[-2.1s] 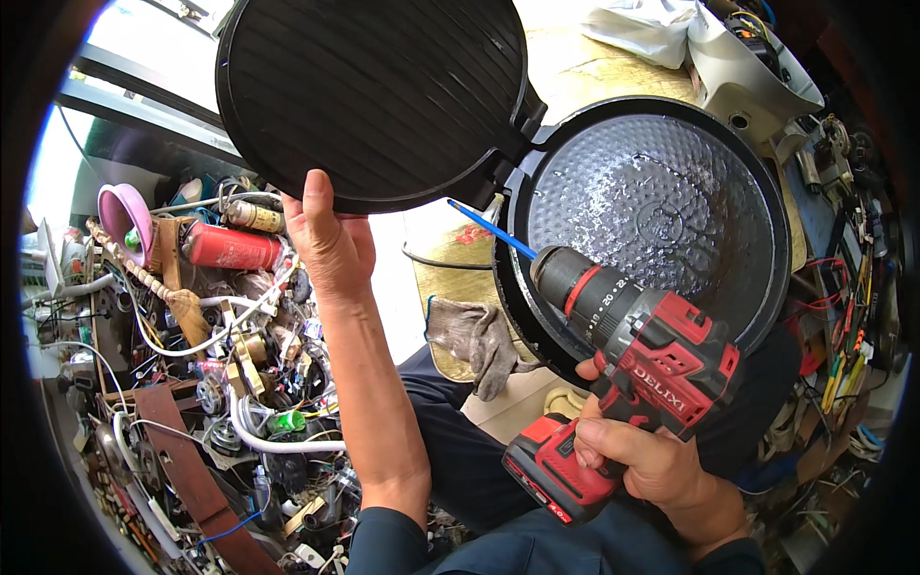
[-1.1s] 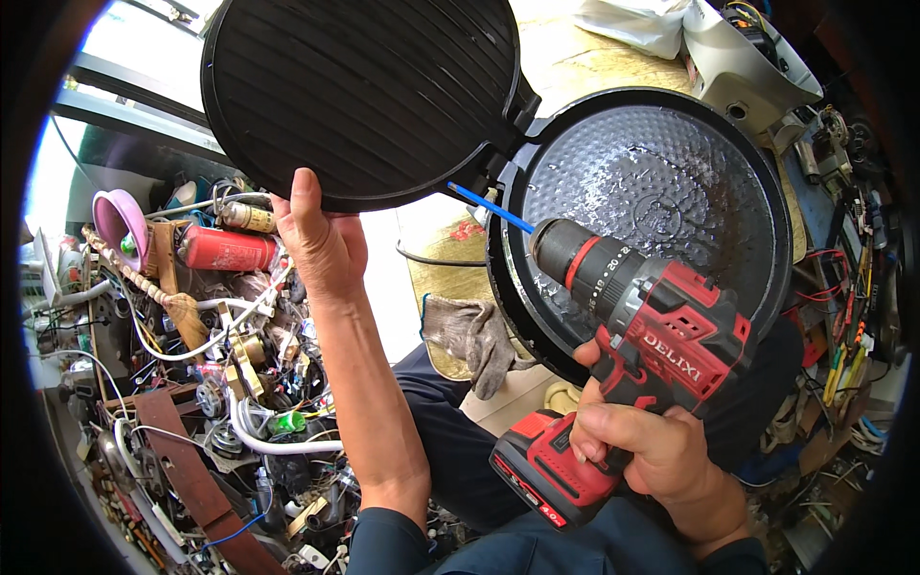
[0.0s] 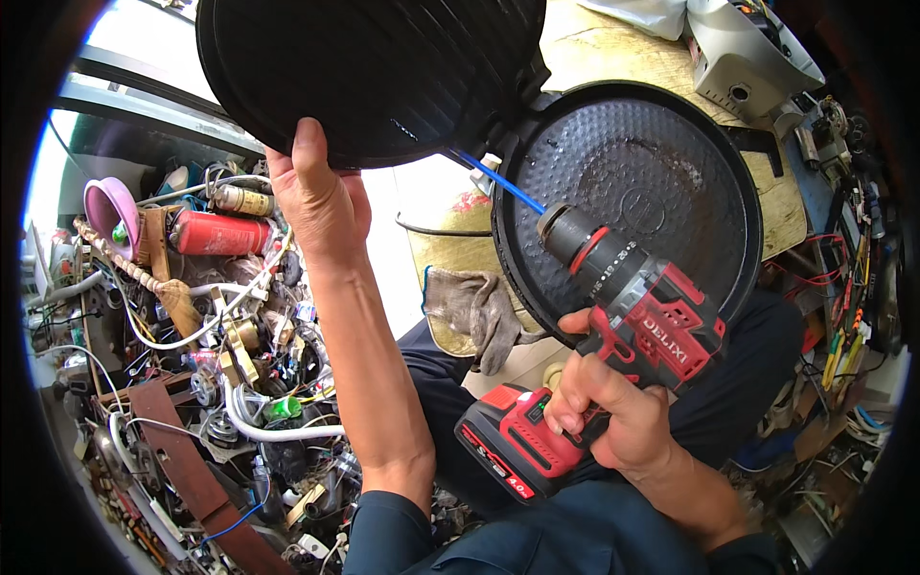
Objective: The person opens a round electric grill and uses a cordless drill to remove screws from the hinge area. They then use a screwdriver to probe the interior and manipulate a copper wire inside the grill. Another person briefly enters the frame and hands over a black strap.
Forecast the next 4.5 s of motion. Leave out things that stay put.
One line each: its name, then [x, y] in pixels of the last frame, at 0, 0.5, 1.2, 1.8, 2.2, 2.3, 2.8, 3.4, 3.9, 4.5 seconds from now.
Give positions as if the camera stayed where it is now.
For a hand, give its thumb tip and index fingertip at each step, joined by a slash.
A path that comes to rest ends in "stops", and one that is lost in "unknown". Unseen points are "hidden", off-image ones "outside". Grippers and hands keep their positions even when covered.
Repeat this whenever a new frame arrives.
round black electric grill lid: [371, 60] [369, 69] [371, 72] [370, 69] [369, 70] [370, 70] [379, 22] [368, 15] [373, 11] [355, 14]
red and black cordless drill: [640, 319] [638, 318] [640, 318] [643, 312] [639, 313] [640, 314] [689, 345] hidden [869, 193] [866, 182]
left hand: [306, 124]/[289, 87] [300, 124]/[289, 92] [295, 125]/[290, 92] [299, 125]/[311, 94] [294, 127]/[307, 96] [295, 129]/[306, 97] [290, 134]/[314, 116] [274, 153]/[288, 112] [293, 157]/[298, 107] [286, 168]/[298, 134]
right hand: [590, 359]/[572, 322] [598, 352]/[568, 327] [598, 359]/[568, 328] [602, 355]/[571, 326] [592, 354]/[579, 336] [594, 353]/[582, 336] [626, 396]/[605, 363] [898, 253]/[900, 243] [860, 160]/[849, 182] [835, 159]/[855, 166]

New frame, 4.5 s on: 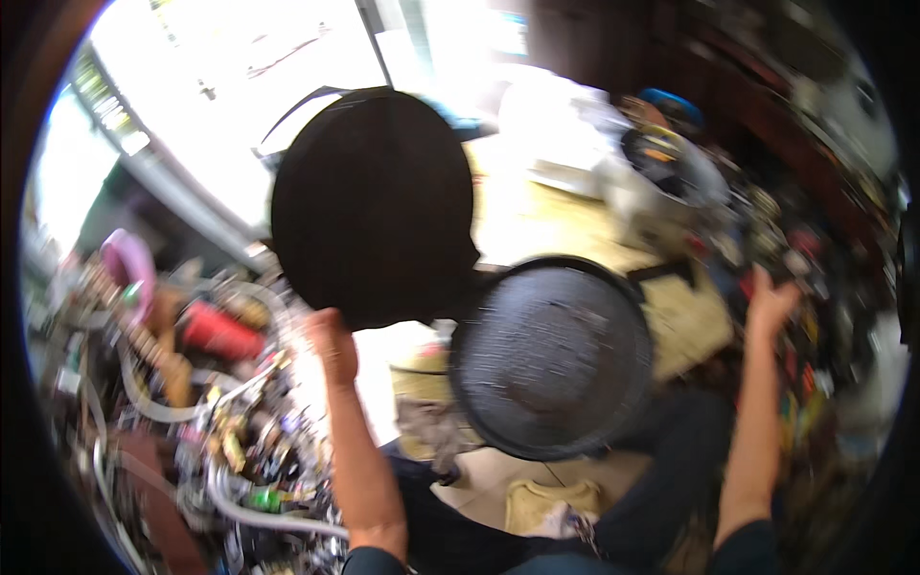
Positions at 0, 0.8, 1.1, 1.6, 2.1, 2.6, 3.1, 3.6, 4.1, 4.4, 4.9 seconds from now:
round black electric grill lid: [372, 208] [383, 216] [377, 212] [394, 217] [388, 217] [373, 220] [344, 233] [375, 222] [377, 230] [377, 248] [374, 267]
long copper-shaft screwdriver: hidden hidden hidden hidden hidden [883, 248] [889, 246] [879, 342] [730, 418] [559, 446] [562, 416]
left hand: [320, 315]/[327, 290] [307, 306]/[321, 268] [299, 294]/[321, 265] [325, 282]/[337, 254] [301, 288]/[324, 259] [287, 280]/[318, 252] [258, 312]/[283, 290] [285, 309]/[309, 276] [302, 325]/[326, 280] [292, 341]/[309, 284] [305, 330]/[323, 271]
right hand: [760, 263]/[784, 258] [768, 458]/[764, 464] [777, 439]/[779, 439] [802, 429]/[799, 427] [830, 380]/[825, 379] [867, 244]/[864, 252] [877, 246]/[875, 248] [864, 437]/[866, 419] [730, 488]/[741, 462] [663, 523]/[660, 499] [657, 496]/[651, 467]

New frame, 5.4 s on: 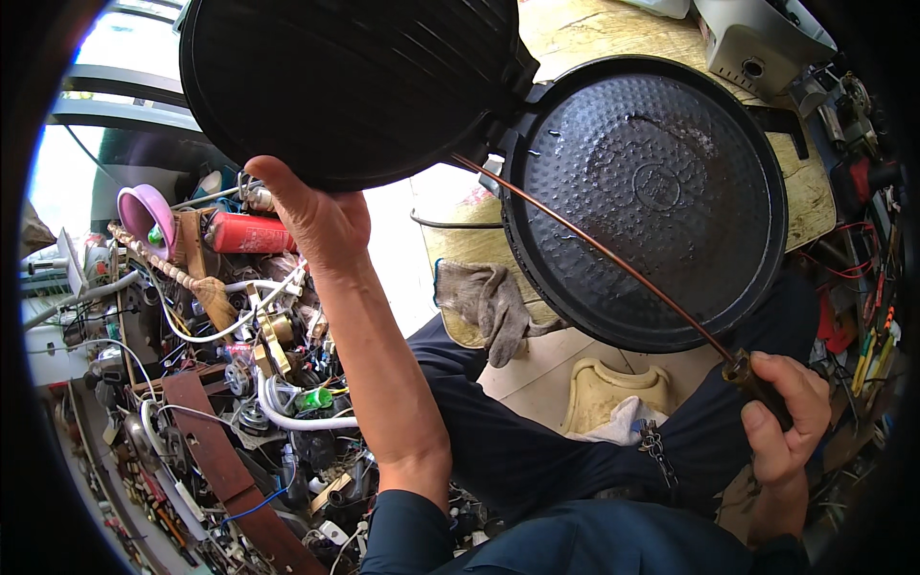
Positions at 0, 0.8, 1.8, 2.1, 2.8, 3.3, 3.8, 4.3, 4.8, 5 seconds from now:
round black electric grill lid: [351, 72] [353, 68] [350, 66] [345, 69] [350, 66] [351, 60] [347, 15] [336, 17] stops
long copper-shaft screwdriver: [647, 285] [661, 270] [665, 256] [666, 242] [677, 245] [682, 251] [680, 256] [688, 223] [699, 238] [697, 227]
left hand: [249, 180]/[290, 107] [250, 170]/[286, 103] [253, 168]/[283, 104] [244, 175]/[284, 107] [251, 170]/[294, 107] [251, 161]/[291, 97] [257, 156]/[295, 94] [271, 157]/[303, 102] stops
right hand: [749, 415]/[761, 358] [777, 405]/[786, 327] [792, 374]/[773, 302] [787, 357]/[771, 302] [807, 361]/[781, 301] [801, 362]/[797, 289] [804, 346]/[788, 309] [856, 310]/[853, 288] [852, 342]/[856, 333] [859, 324]/[853, 310]

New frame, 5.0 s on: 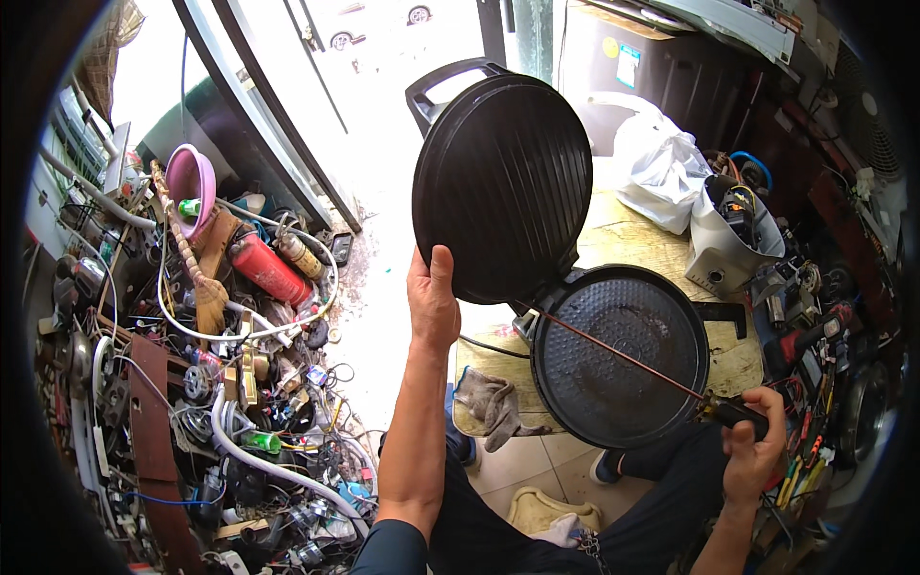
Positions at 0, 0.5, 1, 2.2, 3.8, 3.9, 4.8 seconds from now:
round black electric grill lid: [502, 188] [503, 188] [504, 187] [500, 191] [500, 218] stops
right hand: [742, 413]/[744, 412] [738, 416]/[743, 414] [724, 433]/[741, 421] [748, 434]/[749, 416] [737, 449]/[768, 402] [735, 445]/[763, 401] [734, 450]/[754, 428]

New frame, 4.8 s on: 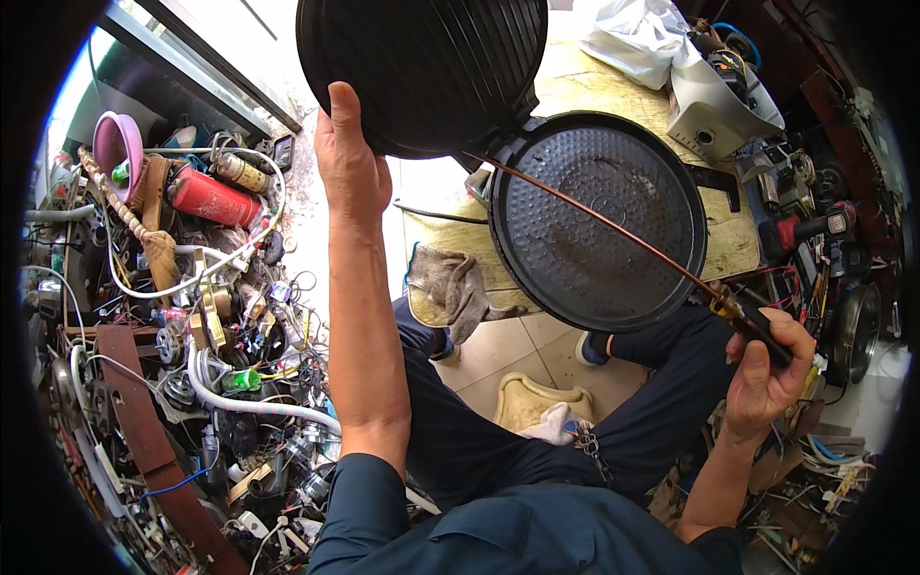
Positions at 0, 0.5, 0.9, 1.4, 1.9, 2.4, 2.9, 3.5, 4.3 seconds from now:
round black electric grill lid: [421, 55] [422, 55] [422, 51] [421, 41] [427, 60] [438, 120] [433, 108] [427, 95] [422, 78]
long copper-shaft screwdriver: [644, 246] [679, 254] [632, 280] [568, 311] [532, 318] [501, 325] [475, 311] [463, 302] [458, 296]
left hand: [331, 91]/[368, 64] [331, 94]/[367, 64] [332, 94]/[365, 64] [347, 88]/[373, 62] [353, 85]/[377, 62] [339, 94]/[372, 67] stops
right hand: [757, 347]/[778, 322] [808, 380]/[818, 352] unknown

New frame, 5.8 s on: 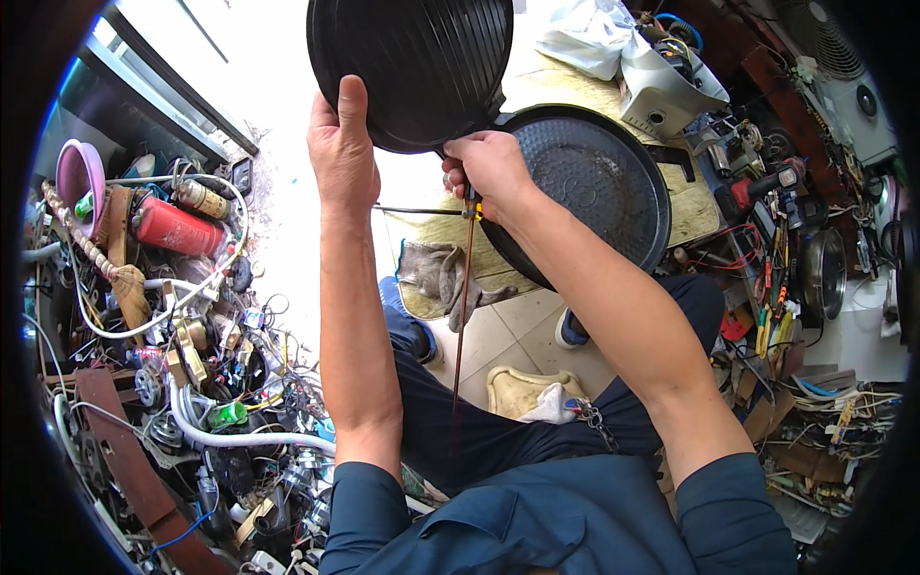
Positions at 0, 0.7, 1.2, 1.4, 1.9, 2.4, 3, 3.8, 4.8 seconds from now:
round black electric grill lid: [413, 57] [412, 63] [410, 64] [410, 57] [405, 38] [408, 31] [405, 29] [402, 48] [400, 31]
long copper-shaft screwdriver: [466, 287] [472, 297] [467, 299] [457, 294] [657, 243] [667, 299] [723, 272] [732, 182] [642, 152]
small metal screw: [440, 152] [439, 154] [437, 152] [493, 134] [635, 105] [671, 200] hidden hidden hidden
left hand: [346, 85]/[358, 65] [346, 86]/[357, 66] [346, 85]/[356, 64] [341, 86]/[351, 62] [335, 89]/[340, 66] [323, 96]/[331, 77] [335, 108]/[327, 83] [311, 140]/[322, 125] [340, 127]/[329, 95]
right hand: [447, 147]/[445, 154] [446, 149]/[443, 154] [445, 148]/[444, 154] [443, 148]/[441, 156] [647, 101]/[648, 112] [675, 193]/[675, 201] [748, 158]/[743, 155] [814, 207]/[806, 201] [724, 203]/[726, 199]

